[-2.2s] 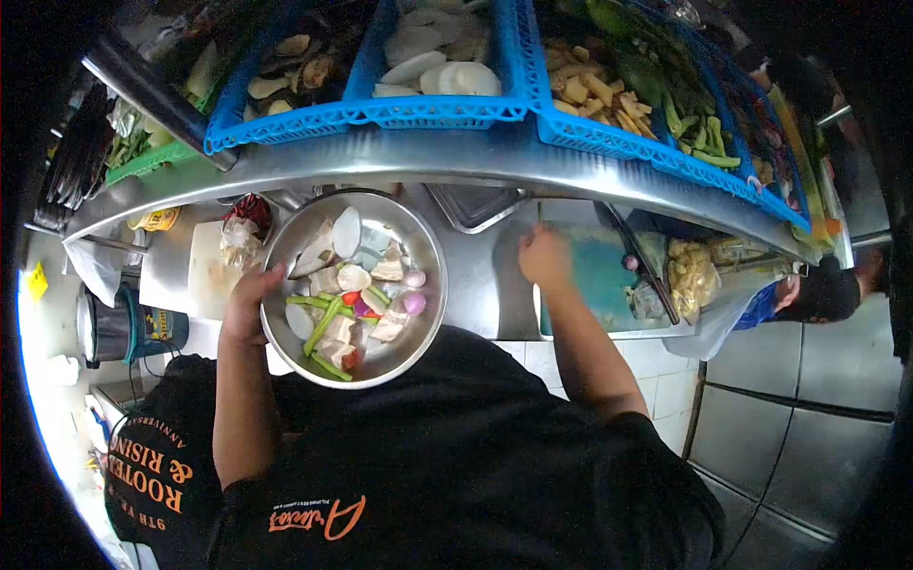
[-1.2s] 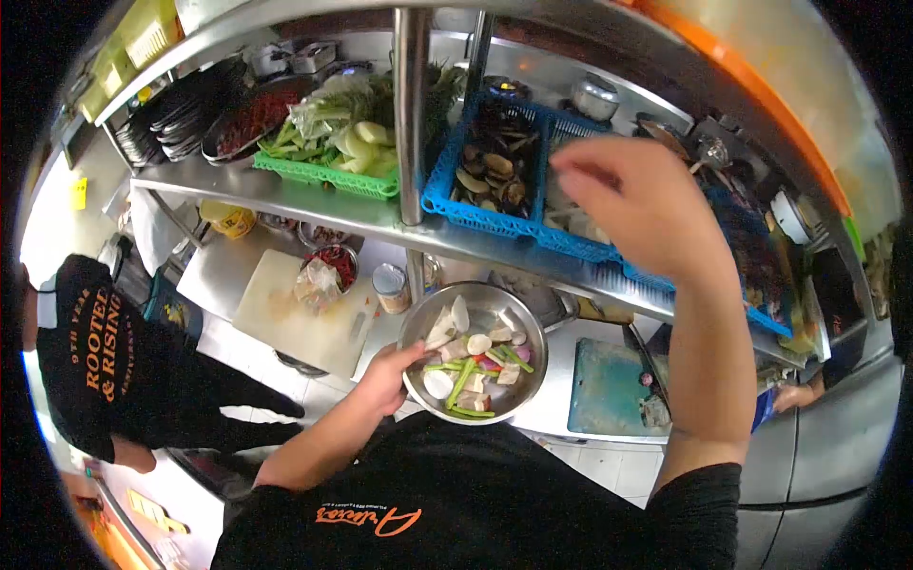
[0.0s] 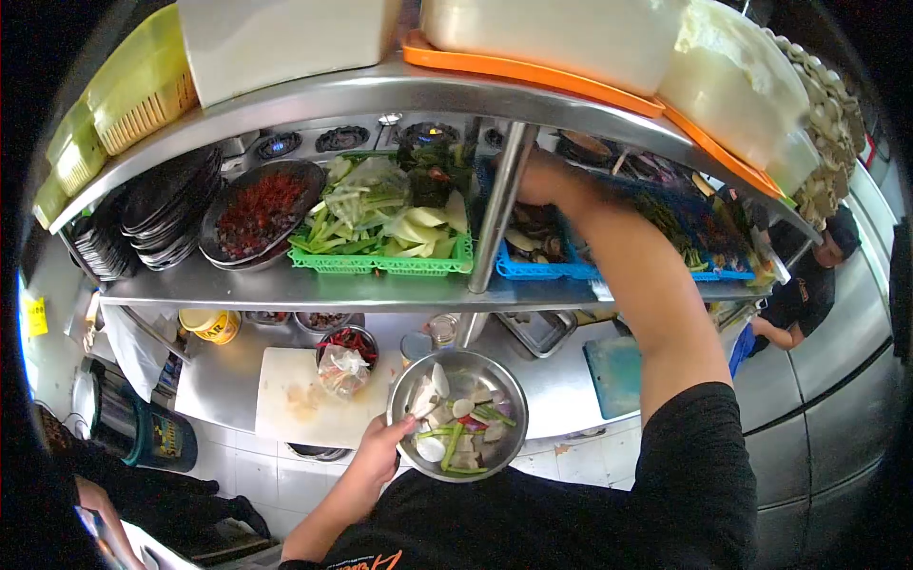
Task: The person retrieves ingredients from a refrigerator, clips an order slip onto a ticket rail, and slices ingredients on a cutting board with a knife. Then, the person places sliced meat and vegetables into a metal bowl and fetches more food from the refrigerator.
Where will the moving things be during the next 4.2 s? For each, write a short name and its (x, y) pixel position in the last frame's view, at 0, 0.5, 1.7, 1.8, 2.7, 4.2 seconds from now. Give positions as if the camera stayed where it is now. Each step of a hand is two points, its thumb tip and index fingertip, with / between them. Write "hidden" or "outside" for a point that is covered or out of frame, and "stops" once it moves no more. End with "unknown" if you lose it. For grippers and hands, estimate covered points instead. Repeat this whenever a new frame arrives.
round metal bowl of meat and vegetables: (456, 415) (488, 404) (491, 395) (489, 395) (484, 399) (489, 402)
handful of eggplant slices: hidden (574, 257) (512, 360) (505, 362) (488, 359) (491, 358)
left hand: (412, 418)/(419, 411) (442, 403)/(445, 398) (441, 392)/(446, 385) (441, 393)/(446, 386) (436, 398)/(443, 393) (446, 403)/(449, 393)
right hand: (514, 179)/(505, 170) (580, 249)/(559, 241) (539, 380)/(525, 365) (530, 385)/(519, 377) (512, 386)/(512, 376) (505, 376)/(504, 370)

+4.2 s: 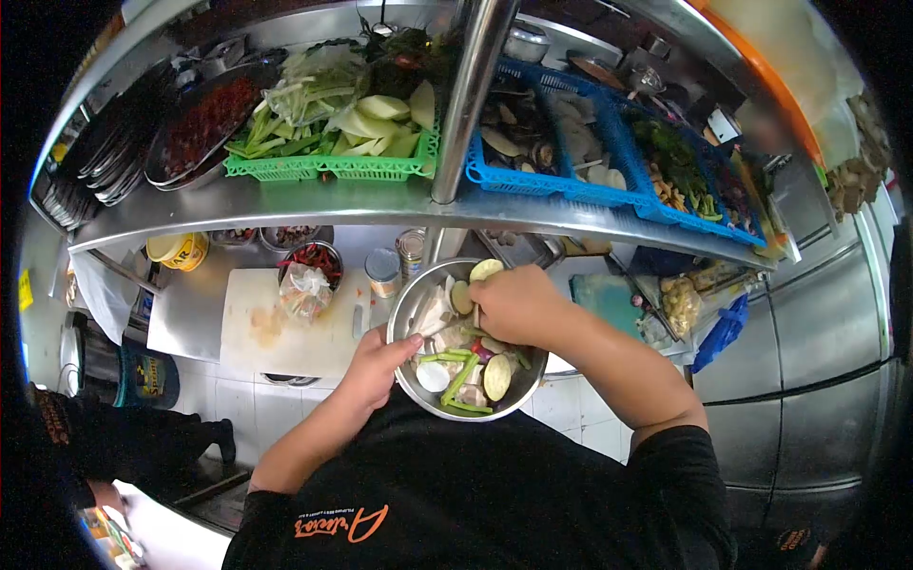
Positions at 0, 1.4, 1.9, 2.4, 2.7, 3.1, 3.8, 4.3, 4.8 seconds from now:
round metal bowl of meat and vegetables: (468, 339) (458, 346) (442, 356) (444, 355) (402, 360) (410, 368) (335, 368) (323, 343) (310, 352)
handful of eggplant slices: (475, 285) (465, 291) (437, 299) (440, 296) (405, 294) (396, 325) (315, 328) (326, 294) (308, 306)
purple eggplant piece: hidden hidden hidden (532, 277) (390, 305) (392, 338) (317, 342) (319, 307) (303, 322)
dark oval plate of red chilies: (211, 121) (211, 121) (211, 121) (211, 121) (211, 121) (211, 121) (211, 121) (500, 93) (688, 110)
left hand: (418, 338)/(423, 323) (399, 354)/(401, 338) (389, 381)/(388, 359) (390, 377)/(392, 356) (344, 386)/(354, 359) (387, 407)/(382, 393) (320, 408)/(315, 388) (275, 363)/(287, 346) (271, 376)/(284, 360)
right hand: (490, 309)/(488, 300) (578, 127)/(590, 123) (548, 115)/(538, 102) (547, 258)/(513, 249) (513, 249)/(483, 244) (478, 271)/(455, 262) (491, 276)/(479, 263) (551, 148)/(553, 129) (707, 158)/(712, 152)

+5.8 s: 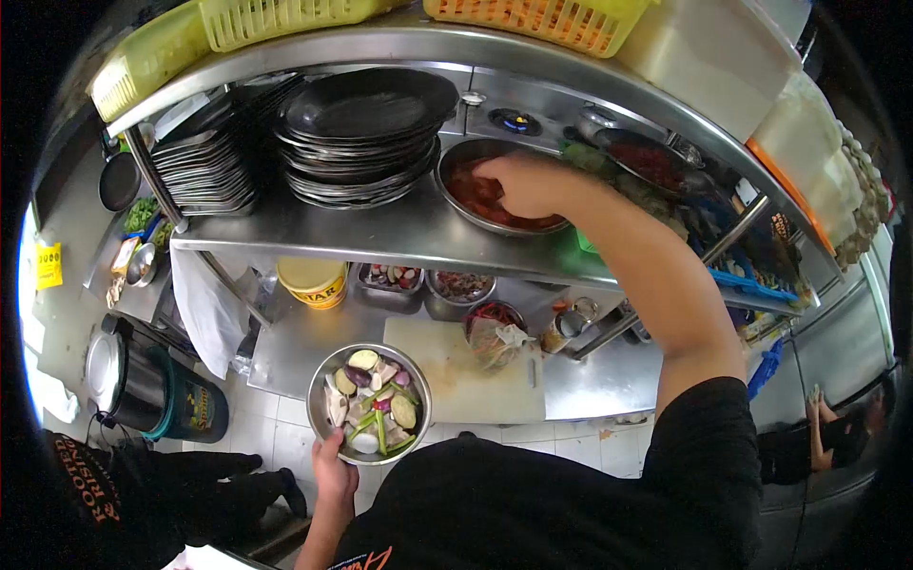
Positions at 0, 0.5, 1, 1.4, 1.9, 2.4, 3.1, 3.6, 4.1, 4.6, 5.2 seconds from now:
round metal bowl of meat and vegetables: (369, 403) (396, 379) (414, 377) (412, 373) (440, 353) (417, 371) (452, 274) (390, 284) stops
handful of eggplant slices: (359, 363) (388, 336) (404, 334) (412, 331) (444, 319) (415, 337) hidden hidden hidden hidden hidden
purple eggplant piece: (357, 376) (382, 349) (396, 346) (401, 342) (435, 321) (407, 343) hidden hidden hidden hidden hidden
tomato pieces: hidden (484, 167) (396, 370) (405, 377) (437, 347) (413, 375) (447, 275) hidden hidden hidden hidden
left hand: (339, 432)/(341, 414) (347, 407)/(351, 394) (352, 403)/(362, 390) (358, 398)/(363, 386) (363, 408)/(383, 402) (381, 416)/(390, 411) (365, 463)/(363, 457) (356, 500)/(350, 496) (313, 560)/(316, 552) outside outside
right hand: (504, 198)/(488, 185) (485, 182)/(476, 175) (447, 336)/(439, 329) (484, 347)/(483, 337) (476, 370)/(468, 364) (460, 376)/(453, 370) (478, 275)/(478, 273) (360, 374)/(354, 365) (279, 536)/(275, 535) outside outside

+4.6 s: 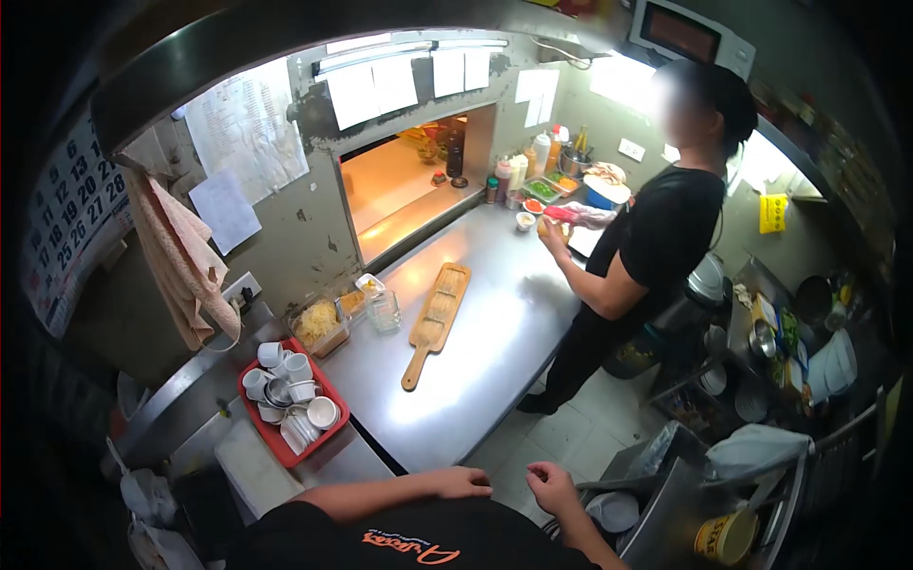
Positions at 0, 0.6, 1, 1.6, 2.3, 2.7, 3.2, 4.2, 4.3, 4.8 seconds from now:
left hand: (491, 491)/(487, 482) (385, 512)/(378, 509) outside unknown
right hand: (528, 475)/(530, 467) (374, 466)/(386, 469) outside outside unknown

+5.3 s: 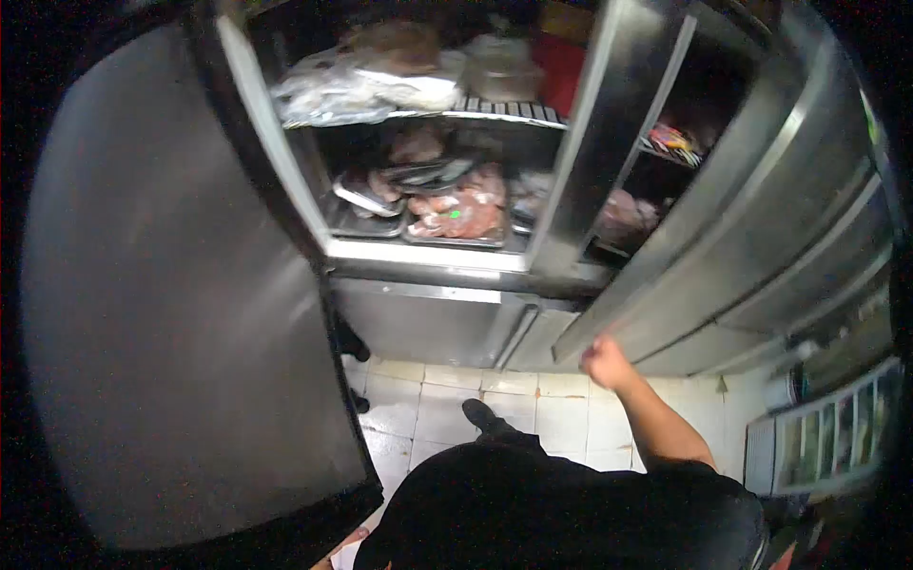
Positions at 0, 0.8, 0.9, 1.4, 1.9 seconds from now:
steel refrigerator door: (178, 313) (324, 313) (357, 293) (558, 130) (548, 111)
steel refrigerator door: (742, 228) (807, 360) (807, 360) (807, 360) (808, 371)
small plastic bag of meat: hidden (645, 245) (645, 245) (635, 239) (793, 289)
left hand: (365, 515)/(355, 500) (434, 469)/(426, 446) (445, 462)/(437, 438) (558, 341)/(542, 322) (567, 383)/(560, 377)
right hand: (585, 363)/(586, 358) (626, 493)/(628, 497) (612, 439)/(617, 441) (642, 244)/(643, 238) (799, 305)/(802, 278)

